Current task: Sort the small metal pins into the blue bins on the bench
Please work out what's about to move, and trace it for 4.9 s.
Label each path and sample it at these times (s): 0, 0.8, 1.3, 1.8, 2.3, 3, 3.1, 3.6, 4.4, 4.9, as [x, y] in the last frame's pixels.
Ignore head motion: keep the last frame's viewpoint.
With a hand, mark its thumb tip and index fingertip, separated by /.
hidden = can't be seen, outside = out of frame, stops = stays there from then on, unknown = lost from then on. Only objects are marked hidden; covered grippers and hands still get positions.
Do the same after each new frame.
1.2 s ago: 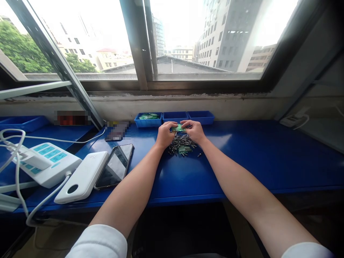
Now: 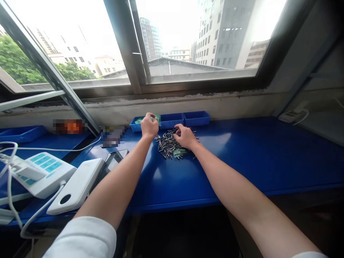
green circuit board: [156, 119] [148, 118] [146, 119] hidden hidden hidden hidden hidden hidden hidden
left hand: [154, 119]/[155, 118] [152, 119]/[147, 123] [166, 125]/[165, 126] [169, 132]/[171, 133] [170, 132]/[172, 133] [169, 130]/[172, 132] [166, 128]/[169, 131] [168, 129]/[170, 133] [174, 132]/[175, 133] [170, 131]/[172, 132]
right hand: [175, 135]/[174, 128] [174, 136]/[173, 135] [167, 146]/[170, 137] [168, 151]/[169, 135] [168, 154]/[166, 141] [167, 143]/[168, 141] [166, 152]/[166, 145] [169, 149]/[169, 150] [177, 125]/[176, 128] [175, 130]/[173, 129]

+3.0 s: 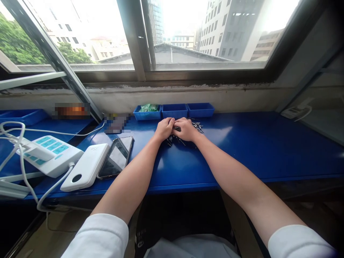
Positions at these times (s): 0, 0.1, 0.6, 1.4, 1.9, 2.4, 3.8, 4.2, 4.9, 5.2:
right hand: [171, 132]/[171, 130] [170, 140]/[170, 133] [172, 138]/[172, 139] [181, 114]/[181, 117] [179, 119]/[178, 118] [192, 118]/[194, 108] [189, 120]/[191, 114] [177, 130]/[178, 129] [181, 117]/[184, 126] [180, 115]/[181, 122]

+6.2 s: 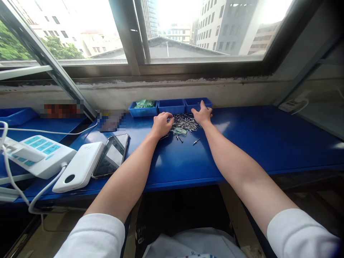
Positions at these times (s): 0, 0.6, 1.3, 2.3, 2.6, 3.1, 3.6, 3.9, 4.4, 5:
green circuit board: [180, 131] [180, 131] [182, 131] [182, 129] [178, 125] [175, 118] [173, 114] [174, 112] [198, 101] hidden
left hand: [173, 119]/[174, 118] [173, 120]/[174, 119] [180, 133]/[178, 131] [177, 128]/[179, 131] [175, 121]/[176, 122] [174, 120]/[174, 116] [170, 117]/[170, 115] [169, 117]/[167, 109] [163, 116]/[162, 111] [172, 120]/[165, 115]
right hand: [193, 110]/[201, 101] [193, 114]/[202, 102] [191, 113]/[193, 104] [184, 119]/[184, 114] [181, 113]/[180, 116] [175, 119]/[175, 118] [177, 117]/[176, 112] [180, 115]/[178, 110] [197, 105]/[201, 99] [192, 108]/[192, 108]

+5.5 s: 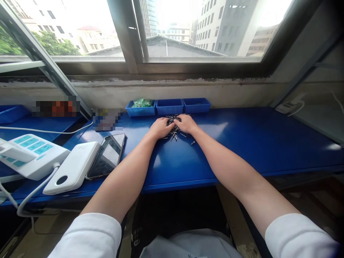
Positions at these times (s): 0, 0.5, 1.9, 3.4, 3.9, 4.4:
left hand: [175, 123]/[170, 120] [168, 122]/[162, 118] [170, 118]/[167, 117] [175, 125]/[177, 121] [175, 123]/[174, 118] [172, 123]/[173, 120]
right hand: [175, 119]/[176, 119] [186, 115]/[192, 113] [173, 120]/[175, 120] [170, 120]/[170, 120] [170, 117]/[169, 120] [171, 118]/[172, 121]

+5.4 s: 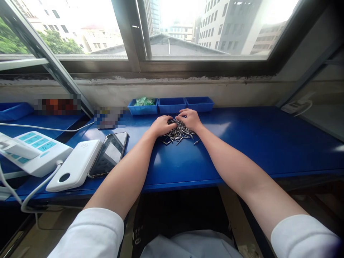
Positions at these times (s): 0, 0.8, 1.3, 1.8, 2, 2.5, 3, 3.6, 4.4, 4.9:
small metal pin: [176, 117] [174, 112] [184, 103] hidden hidden hidden hidden hidden hidden hidden
left hand: [176, 125]/[175, 121] [172, 113]/[174, 116] [165, 112]/[162, 107] [165, 117]/[164, 114] [167, 118]/[166, 115] [172, 121]/[171, 121] [171, 121]/[171, 122] [171, 119]/[171, 118] [179, 116]/[178, 115] [171, 111]/[171, 110]
right hand: [177, 117]/[177, 118] [175, 111]/[175, 110] [188, 107]/[187, 102] [194, 112]/[200, 102] [192, 113]/[199, 102] [175, 120]/[179, 118] [177, 119]/[179, 118] [176, 110]/[180, 113] [176, 108]/[180, 113] [183, 106]/[182, 109]

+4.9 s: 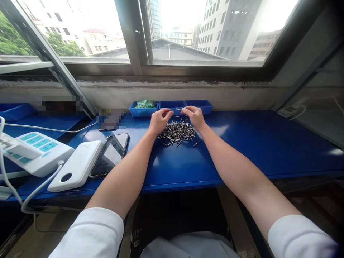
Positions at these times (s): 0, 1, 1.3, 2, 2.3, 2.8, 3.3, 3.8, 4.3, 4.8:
small metal pin: hidden hidden hidden [165, 120] [172, 119] [177, 115] [175, 115] [181, 106] hidden hidden
left hand: [172, 114]/[171, 113] [157, 126]/[162, 124] [161, 128]/[162, 127] [162, 123]/[162, 125] [168, 122]/[169, 123] [174, 117]/[173, 118] [172, 115]/[171, 118] [168, 114]/[164, 110] [159, 119]/[159, 117] [174, 123]/[172, 121]
right hand: [183, 109]/[181, 112] [190, 115]/[192, 107] [186, 116]/[187, 111] [181, 118]/[180, 117] [176, 118]/[176, 118] [180, 113]/[180, 116] [178, 116]/[177, 113] [184, 111]/[185, 106] [190, 114]/[196, 105] [182, 112]/[184, 110]

